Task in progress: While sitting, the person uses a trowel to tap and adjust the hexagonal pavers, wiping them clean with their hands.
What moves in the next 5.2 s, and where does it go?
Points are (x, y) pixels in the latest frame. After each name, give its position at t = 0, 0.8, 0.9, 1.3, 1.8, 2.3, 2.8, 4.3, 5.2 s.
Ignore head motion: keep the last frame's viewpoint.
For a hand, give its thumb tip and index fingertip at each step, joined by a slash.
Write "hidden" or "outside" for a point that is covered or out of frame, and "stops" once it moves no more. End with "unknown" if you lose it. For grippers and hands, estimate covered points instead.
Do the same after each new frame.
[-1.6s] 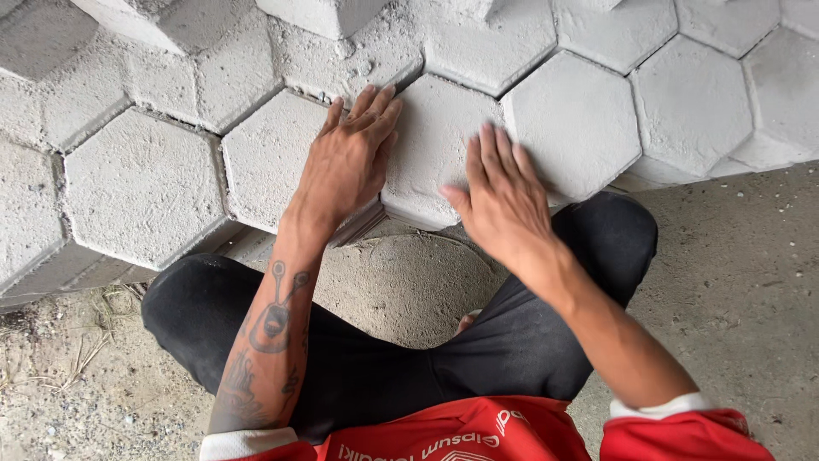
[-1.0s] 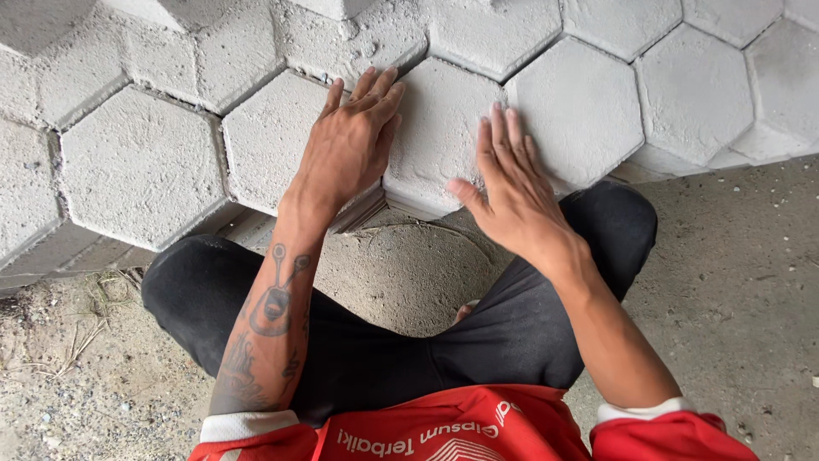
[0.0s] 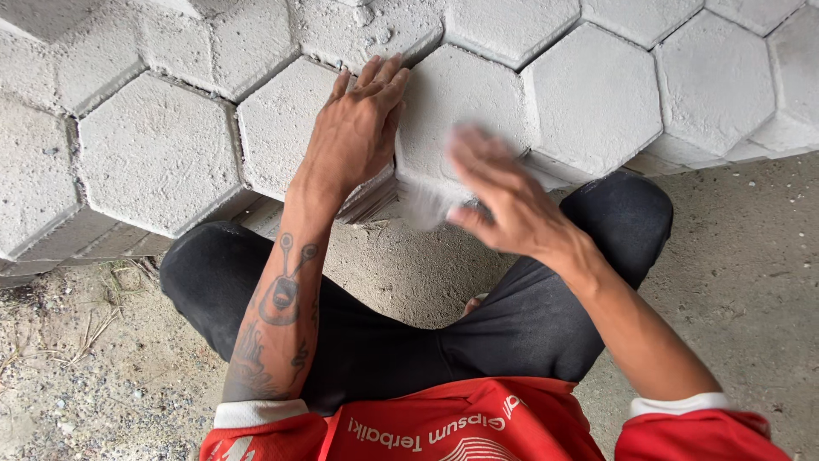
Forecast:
left hand: (398, 104)/(406, 72) (404, 113)/(410, 80) (388, 117)/(394, 77) (331, 96)/(333, 49) (311, 94)/(318, 55) (306, 106)/(322, 58) (290, 97)/(301, 52) (296, 97)/(300, 58) (391, 98)/(344, 26)
right hand: (454, 213)/(447, 139) (452, 161)/(500, 113) (419, 183)/(454, 126) (362, 36)/outside (354, 33)/outside (347, 78)/(339, 23) (334, 78)/(316, 31) (346, 193)/(321, 170) (397, 126)/(396, 91)

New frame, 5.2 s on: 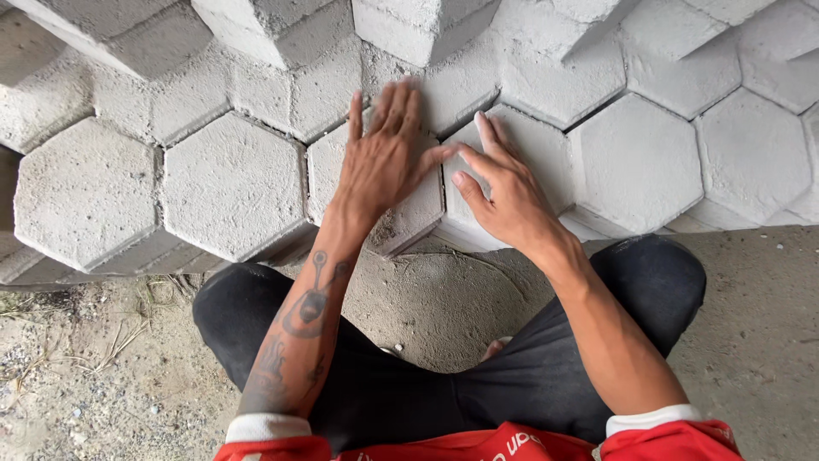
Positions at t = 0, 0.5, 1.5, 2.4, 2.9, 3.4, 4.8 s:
left hand: (455, 151)/(416, 84) (455, 102)/(420, 74) (408, 134)/(401, 85) (319, 148)/(324, 121) (295, 160)/(301, 134) (274, 170)/(280, 142) (363, 158)/(369, 130)
right hand: (458, 177)/(457, 144) (462, 172)/(457, 144) (457, 150)/(451, 124) (368, 165)/(347, 130) (355, 186)/(330, 150) (341, 262)/(312, 242) (392, 240)/(390, 177)

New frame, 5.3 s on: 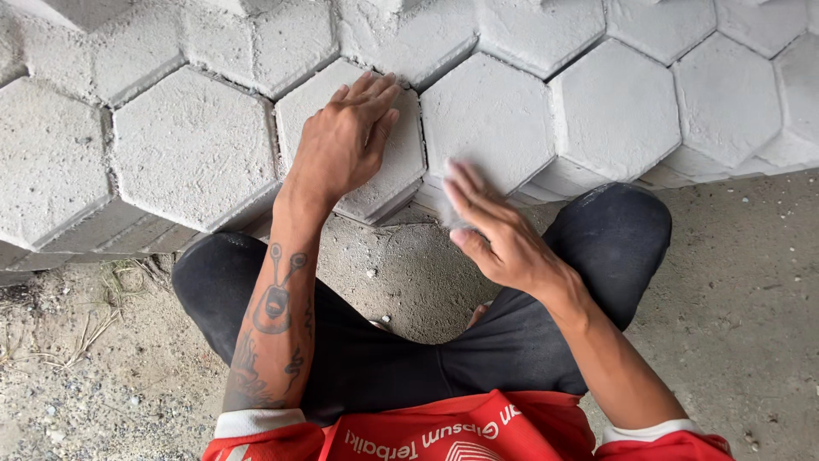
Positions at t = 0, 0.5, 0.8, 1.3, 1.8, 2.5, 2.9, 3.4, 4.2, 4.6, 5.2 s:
left hand: (394, 113)/(399, 83) (380, 104)/(383, 78) (359, 98)/(360, 72) (361, 98)/(364, 69) (366, 101)/(367, 71) (364, 95)/(362, 65) (329, 93)/(328, 61) (287, 111)/(272, 63) (206, 100)/(190, 48) (187, 68)/(180, 29) (185, 72)/(184, 37)
right hand: (452, 233)/(443, 179) (410, 163)/(425, 103) (406, 117)/(406, 50) (449, 103)/(429, 106) (452, 114)/(438, 135) (393, 107)/(401, 63) (385, 106)/(393, 62) (365, 99)/(396, 67) (263, 21)/outside (276, 33)/outside (270, 23)/outside

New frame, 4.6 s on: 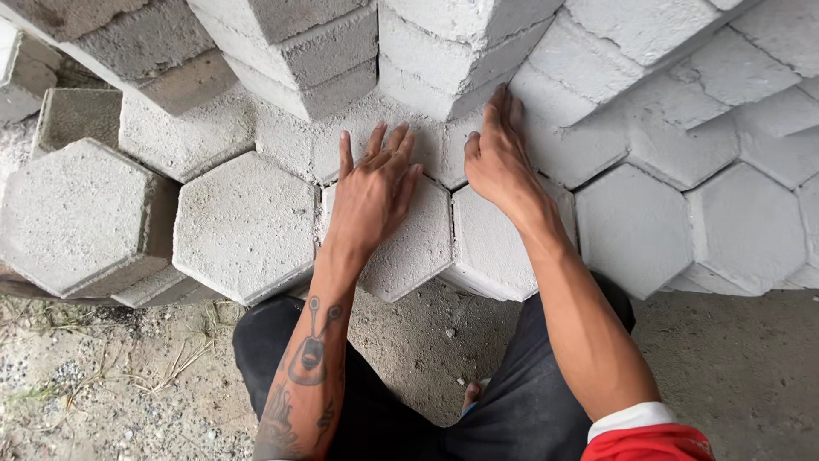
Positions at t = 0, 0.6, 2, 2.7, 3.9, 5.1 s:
left hand: (421, 168)/(415, 135) (420, 172)/(419, 142) (402, 190)/(406, 159) (451, 247)/(400, 185) (397, 167)/(381, 143) (358, 237)/(351, 197)
right hand: (476, 138)/(496, 93) (496, 140)/(503, 98) (452, 246)/(437, 209) (513, 210)/(484, 188) (411, 175)/(413, 146) (400, 296)/(420, 212)

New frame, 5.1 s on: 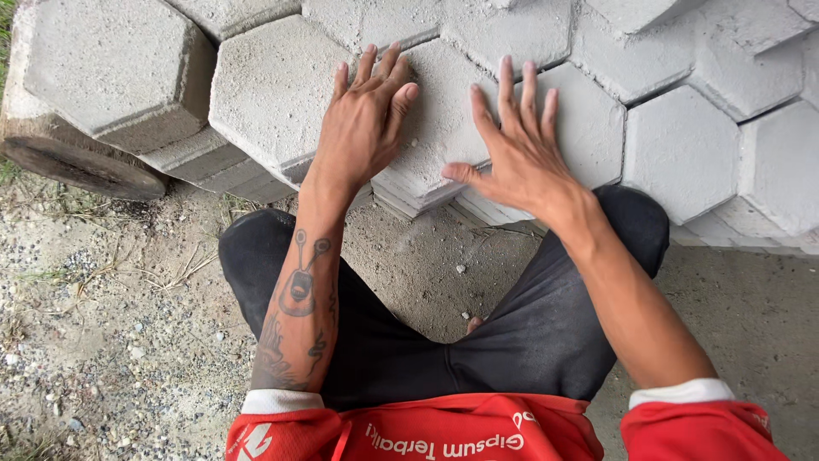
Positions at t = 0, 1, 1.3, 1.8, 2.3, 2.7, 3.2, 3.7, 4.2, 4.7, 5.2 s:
left hand: (416, 92)/(408, 58) (480, 145)/(481, 101) (474, 128)/(446, 88) (449, 113)/(429, 74) (409, 57)/(404, 31) (341, 60)/(356, 33) (326, 88)/(347, 61) (353, 61)/(368, 31) (344, 63)/(361, 32) stops
right hand: (444, 173)/(476, 88) (517, 114)/(517, 67) (505, 128)/(495, 90) (492, 164)/(502, 112) (469, 149)/(493, 110) (457, 104)/(482, 111) (455, 115)/(484, 109) (390, 144)/(381, 101) (378, 127)/(396, 74) (358, 134)/(369, 75) (326, 137)/(346, 93)

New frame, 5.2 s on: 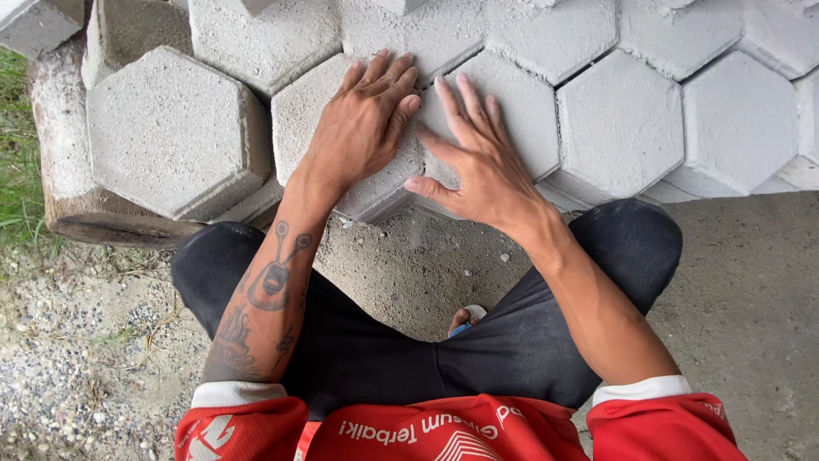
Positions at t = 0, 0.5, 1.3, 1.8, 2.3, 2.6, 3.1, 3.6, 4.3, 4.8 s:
left hand: (416, 103)/(419, 70) (426, 106)/(425, 71) (394, 78)/(393, 49) (372, 72)/(369, 36) (375, 79)/(375, 40) (366, 70)/(367, 35) (361, 59)/(355, 33) (360, 105)/(370, 68) (441, 146)/(381, 89) (409, 190)/(351, 124)
right hand: (407, 185)/(411, 133) (499, 151)/(496, 106) (422, 43)/outside (428, 30)/outside (412, 47)/outside (397, 63)/outside (395, 89)/(398, 44) (432, 150)/(441, 93) (505, 138)/(479, 130) (458, 137)/(435, 131)

